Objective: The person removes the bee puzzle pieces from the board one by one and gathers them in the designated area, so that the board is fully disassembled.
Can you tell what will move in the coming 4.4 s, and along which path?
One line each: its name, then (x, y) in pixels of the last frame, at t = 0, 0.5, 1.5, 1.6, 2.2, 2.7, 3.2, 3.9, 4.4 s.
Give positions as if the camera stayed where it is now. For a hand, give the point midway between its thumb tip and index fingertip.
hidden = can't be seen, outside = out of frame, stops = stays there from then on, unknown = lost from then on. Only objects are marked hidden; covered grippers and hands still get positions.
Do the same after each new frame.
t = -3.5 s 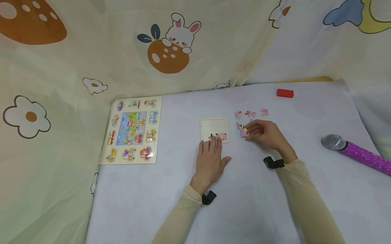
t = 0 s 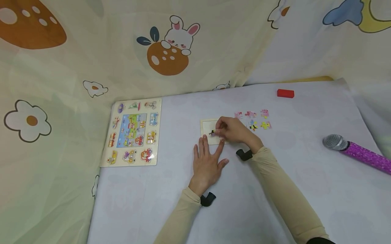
pink jigsaw piece with black bee markings: (214, 133) (226, 127) (256, 133) stops
right hand: (218, 131) (230, 124) (260, 132) (260, 134) (261, 137) (260, 136) (232, 136) (227, 139) (225, 140)

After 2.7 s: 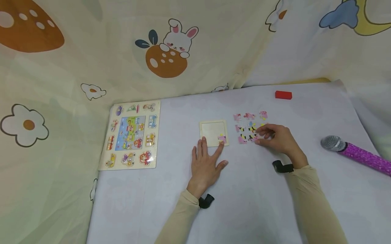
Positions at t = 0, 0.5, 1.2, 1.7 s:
right hand: (259, 137) (231, 138) (226, 141) (224, 141)

